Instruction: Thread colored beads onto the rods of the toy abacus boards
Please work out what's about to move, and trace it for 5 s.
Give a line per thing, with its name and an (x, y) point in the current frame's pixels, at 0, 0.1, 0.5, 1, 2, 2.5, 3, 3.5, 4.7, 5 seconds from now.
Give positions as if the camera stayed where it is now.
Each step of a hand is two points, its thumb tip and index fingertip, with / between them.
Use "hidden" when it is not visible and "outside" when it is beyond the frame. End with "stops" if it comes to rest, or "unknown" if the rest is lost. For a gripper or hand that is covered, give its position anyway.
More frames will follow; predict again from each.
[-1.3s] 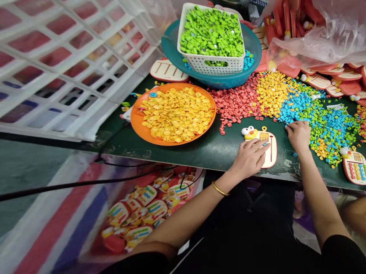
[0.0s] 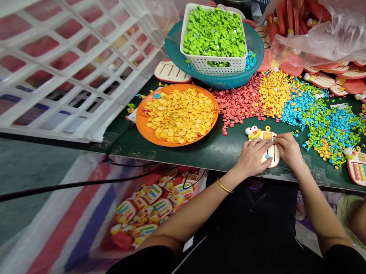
left hand: (272, 158)/(274, 144) (271, 158)/(271, 147) (273, 160)/(276, 148) (273, 163)/(269, 149) (277, 165)/(274, 150) (277, 165)/(275, 149) (280, 165)/(280, 143) (278, 163)/(279, 134) (282, 165)/(281, 138) (281, 161)/(276, 127)
right hand: (274, 143)/(268, 143) (275, 147)/(267, 147) (289, 148)/(286, 148) (274, 147)/(266, 146) (282, 130)/(285, 128) (280, 135)/(278, 134) (290, 126)/(287, 125) (282, 142)/(275, 139) (296, 133)/(295, 132) (276, 137)/(272, 136)

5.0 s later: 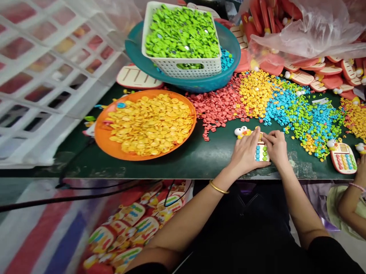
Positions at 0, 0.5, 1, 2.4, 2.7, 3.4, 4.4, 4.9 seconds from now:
duck-shaped toy abacus board: (257, 149) (258, 149) (255, 155) (109, 268) stops
duck-shaped toy abacus board: (301, 78) (301, 78) (301, 78) (296, 70) (299, 73) (237, 160) (244, 160) (243, 159)
left hand: (269, 161)/(261, 128) (270, 166)/(270, 145) (250, 143)/(242, 126) unknown
right hand: (262, 138)/(258, 138) (290, 140)/(287, 140) (274, 142)/(272, 141) (286, 93)/(285, 87) (304, 81)/(301, 78) (273, 146)/(266, 136) (263, 139)/(259, 141) (253, 151)/(248, 154)

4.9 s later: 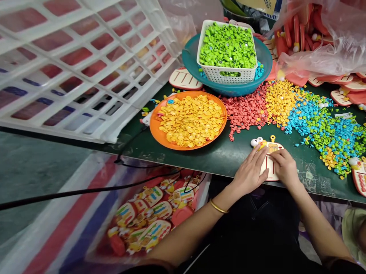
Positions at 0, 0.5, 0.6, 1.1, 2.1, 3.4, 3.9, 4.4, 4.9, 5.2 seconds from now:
left hand: (269, 169)/(268, 148) (268, 169)/(269, 155) (268, 169)/(268, 157) (269, 170)/(266, 164) (268, 168)/(266, 160) (268, 168)/(264, 162) (270, 168)/(264, 163) (271, 168)/(272, 155) (268, 165)/(265, 156) (268, 165)/(264, 161)
right hand: (274, 155)/(268, 157) (284, 137)/(281, 137) (283, 144)/(279, 142) (264, 137)/(259, 136) (284, 140)/(282, 140) (282, 154)/(275, 153) (282, 155)/(278, 155) (263, 127)/(261, 126) (279, 134)/(275, 134) (284, 147)/(279, 144)

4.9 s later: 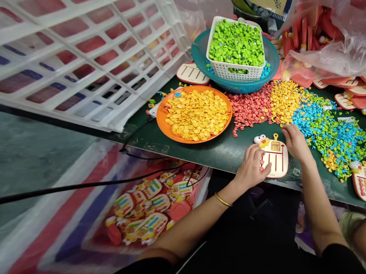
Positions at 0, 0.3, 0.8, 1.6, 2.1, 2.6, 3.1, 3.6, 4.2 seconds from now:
left hand: (269, 163)/(267, 154) (269, 163)/(265, 159) (271, 163)/(266, 157) (270, 163)/(271, 151) (269, 162)/(267, 153) (271, 163)/(272, 150) (269, 164)/(278, 153) (274, 167)/(268, 162) (272, 167)/(276, 154)
right hand: (282, 133)/(277, 132) (286, 146)/(280, 143) (284, 150)/(279, 149) (283, 132)/(279, 130) (283, 143)/(277, 141) (281, 147)/(275, 146) (284, 141)/(280, 141) (276, 146)/(271, 146) (282, 142)/(278, 141)

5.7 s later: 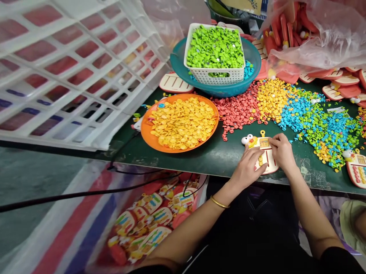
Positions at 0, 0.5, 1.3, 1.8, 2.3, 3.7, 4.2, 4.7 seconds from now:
left hand: (266, 164)/(265, 154) (268, 167)/(263, 160) (268, 165)/(274, 153) (268, 164)/(271, 153) (267, 165)/(270, 153) (270, 164)/(274, 152) (274, 167)/(275, 154) (277, 167)/(272, 155)
right hand: (271, 142)/(266, 144) (274, 150)/(269, 151) (282, 138)/(278, 139) (268, 140)/(264, 138) (265, 145)/(263, 147) (273, 150)/(267, 149) (280, 134)/(278, 135) (277, 133)/(274, 133)

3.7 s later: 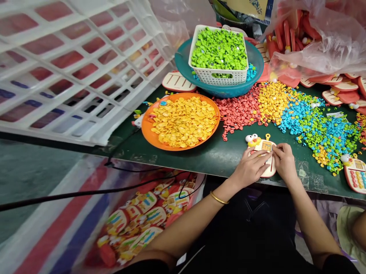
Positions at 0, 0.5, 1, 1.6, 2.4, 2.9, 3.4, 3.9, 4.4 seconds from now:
duck-shaped toy abacus board: (264, 158) (265, 158) (268, 155) (268, 155) (272, 157) stops
left hand: (269, 166)/(273, 154) (273, 169)/(275, 156) (276, 169)/(271, 157) (275, 168)/(271, 153) (279, 170)/(279, 153) (279, 171)/(279, 147) (281, 172)/(282, 151) (282, 173)/(282, 151) (281, 171)/(281, 146)
right hand: (273, 152)/(267, 150) (280, 136)/(277, 137) (277, 135)/(274, 135) (276, 150)/(270, 151) (298, 141)/(295, 140) (285, 152)/(279, 151) (297, 143)/(295, 141) (289, 135)/(287, 135) (283, 147)/(277, 145)

